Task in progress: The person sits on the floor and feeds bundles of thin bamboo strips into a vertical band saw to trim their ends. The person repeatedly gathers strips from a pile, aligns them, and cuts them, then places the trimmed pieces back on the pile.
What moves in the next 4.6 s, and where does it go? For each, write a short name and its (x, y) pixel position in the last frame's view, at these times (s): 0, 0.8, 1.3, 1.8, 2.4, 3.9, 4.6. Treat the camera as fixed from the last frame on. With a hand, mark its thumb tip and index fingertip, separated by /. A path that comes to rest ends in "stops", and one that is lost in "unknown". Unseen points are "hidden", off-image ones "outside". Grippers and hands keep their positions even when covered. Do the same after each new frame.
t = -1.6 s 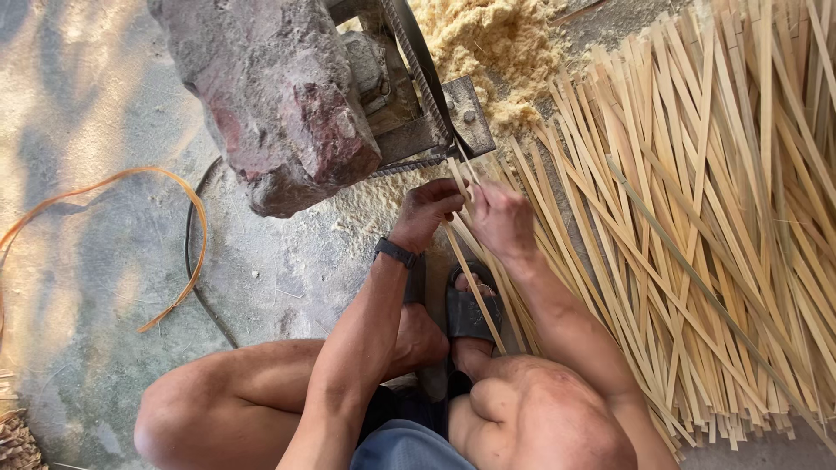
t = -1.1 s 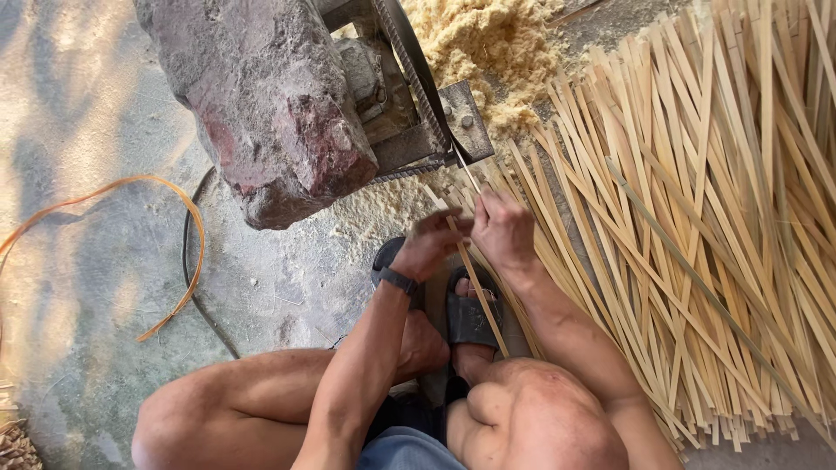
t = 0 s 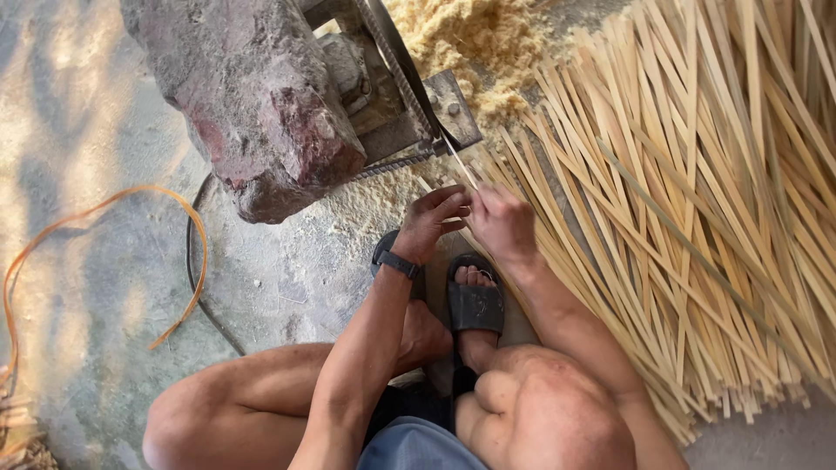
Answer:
bundle of bamboo strips: (562, 268) (562, 339) (573, 338) (567, 359) (552, 368) (600, 420) outside
left hand: (454, 197)/(462, 189) (469, 259)/(474, 250) (483, 271)/(485, 262) (531, 307)/(559, 291) (533, 336)/(535, 326) (544, 336)/(542, 330) (467, 341)/(472, 325)
right hand: (473, 196)/(479, 184) (525, 321)/(570, 284) (540, 322)/(571, 290) (538, 332)/(559, 303) (537, 345)/(550, 309) (538, 386)/(555, 356) (659, 338)/(658, 326)

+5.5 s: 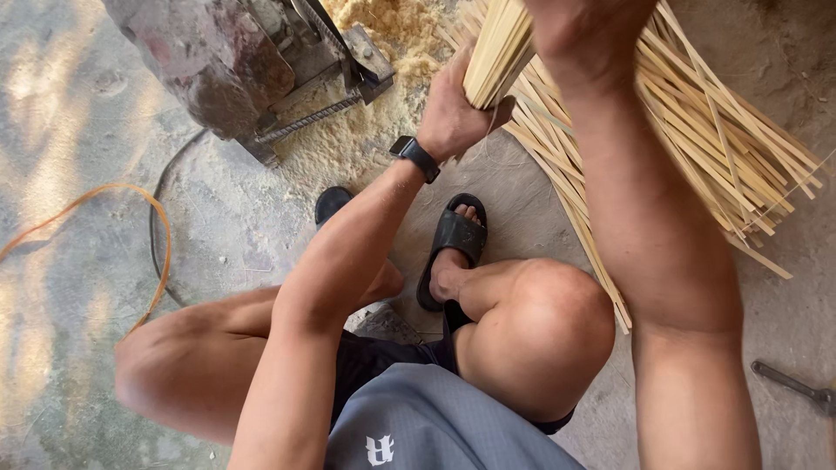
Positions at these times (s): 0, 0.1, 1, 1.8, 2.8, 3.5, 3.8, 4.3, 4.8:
bundle of bamboo strips: (503, 46) (506, 45) (567, 157) (443, 205) (424, 184) (427, 198) (431, 205) (428, 183) (424, 183)
thin bamboo strip: hidden hidden hidden hidden (399, 125) (479, 189) (479, 189) (479, 189) hidden
thin bamboo strip: hidden hidden hidden hidden hidden hidden (411, 120) (381, 88) (402, 112)
left hand: (508, 104)/(496, 53) (502, 111)/(487, 58) (431, 184)/(429, 86) (399, 138)/(414, 134) (374, 123)/(383, 119) (375, 124)/(386, 124) (369, 125)/(379, 128) (379, 112)/(387, 115) (377, 115)/(388, 120)

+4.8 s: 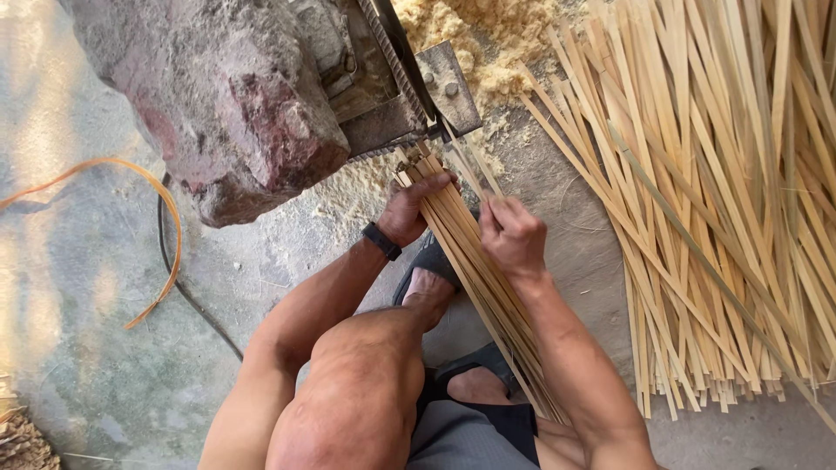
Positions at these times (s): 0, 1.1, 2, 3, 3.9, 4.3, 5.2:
thin bamboo strip: hidden hidden hidden (462, 161) (477, 177) (488, 202) hidden
left hand: (442, 179)/(453, 178) (418, 206)/(421, 185) (440, 185)/(444, 181) (443, 177)/(447, 175) (442, 183)/(448, 183) (436, 189)/(440, 174) (441, 180)/(451, 179)
right hand: (482, 204)/(483, 197) (488, 219)/(497, 209) (489, 197)/(486, 188) (471, 170)/(472, 183) (480, 190)/(484, 183) (496, 212)/(496, 204) (453, 157)/(458, 161)

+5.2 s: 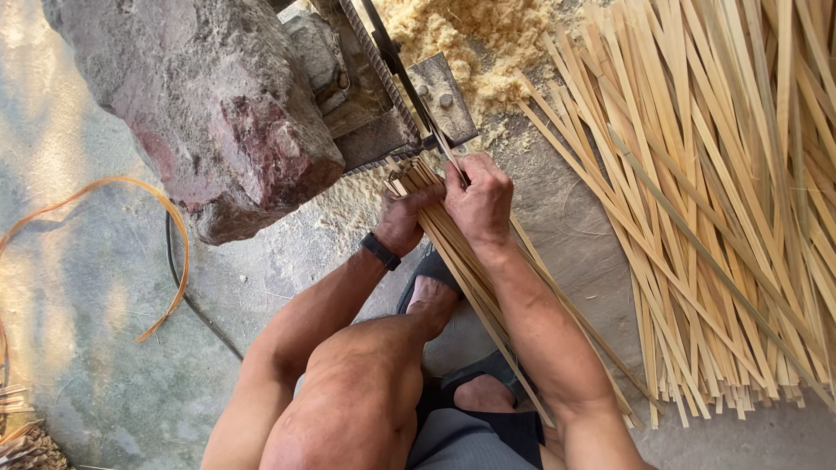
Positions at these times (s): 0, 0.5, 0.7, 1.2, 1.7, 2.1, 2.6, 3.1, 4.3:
thin bamboo strip: (455, 164) (479, 198) (461, 175) hidden hidden hidden hidden hidden hidden
thin bamboo strip: hidden hidden hidden hidden (483, 206) (452, 158) (480, 188) hidden hidden
right hand: (450, 167)/(455, 172) (485, 209)/(486, 198) (466, 187)/(468, 175) (490, 225)/(499, 210) (490, 215)/(489, 208) (457, 172)/(458, 162) (481, 203)/(483, 193) (490, 213)/(496, 200) (482, 230)/(480, 211)

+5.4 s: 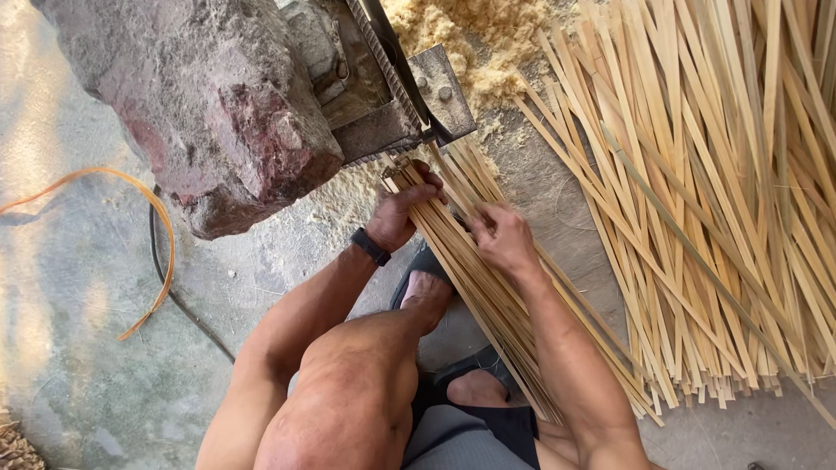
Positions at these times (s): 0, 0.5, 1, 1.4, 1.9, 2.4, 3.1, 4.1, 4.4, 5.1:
thin bamboo strip: (470, 206) (467, 176) hidden hidden hidden hidden hidden hidden hidden hidden
thin bamboo strip: hidden hidden hidden (450, 155) (481, 203) (462, 172) hidden hidden hidden hidden
thin bamboo strip: hidden hidden hidden hidden hidden hidden (471, 218) (468, 181) (447, 152) hidden
left hand: (431, 189)/(429, 170) (433, 188)/(441, 186) (439, 181)/(448, 178) (435, 184)/(440, 177) (441, 181)/(440, 164) (439, 183)/(445, 177) (433, 194)/(437, 174) (435, 184)/(440, 180) stops
right hand: (473, 219)/(477, 209) (472, 192)/(473, 175) (485, 222)/(487, 207) (453, 166)/(456, 155) (480, 213)/(482, 201) (468, 185)/(467, 182) (466, 229)/(472, 219) (472, 191)/(475, 178) (449, 163)/(452, 157) (450, 160)/(454, 161)

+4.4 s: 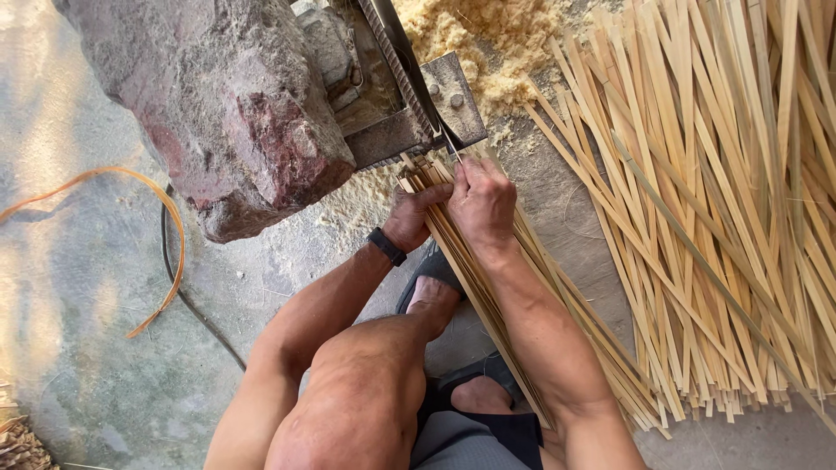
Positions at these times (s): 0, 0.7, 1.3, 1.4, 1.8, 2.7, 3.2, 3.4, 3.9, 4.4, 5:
thin bamboo strip: hidden (451, 146) (456, 153) (466, 173) hidden hidden hidden hidden hidden hidden hidden
thin bamboo strip: hidden hidden hidden hidden hidden (488, 206) (473, 180) hidden hidden hidden hidden
thin bamboo strip: hidden hidden hidden hidden hidden hidden hidden hidden (481, 200) (469, 174) hidden
right hand: (458, 168)/(461, 162) (460, 165)/(463, 166) (456, 163)/(460, 158) (473, 185)/(477, 177) (482, 201)/(484, 194) (487, 204)/(489, 197) (475, 185)/(480, 189) (495, 225)/(509, 207) (487, 211)/(486, 202) (476, 190)/(476, 191) (483, 198)/(483, 193)

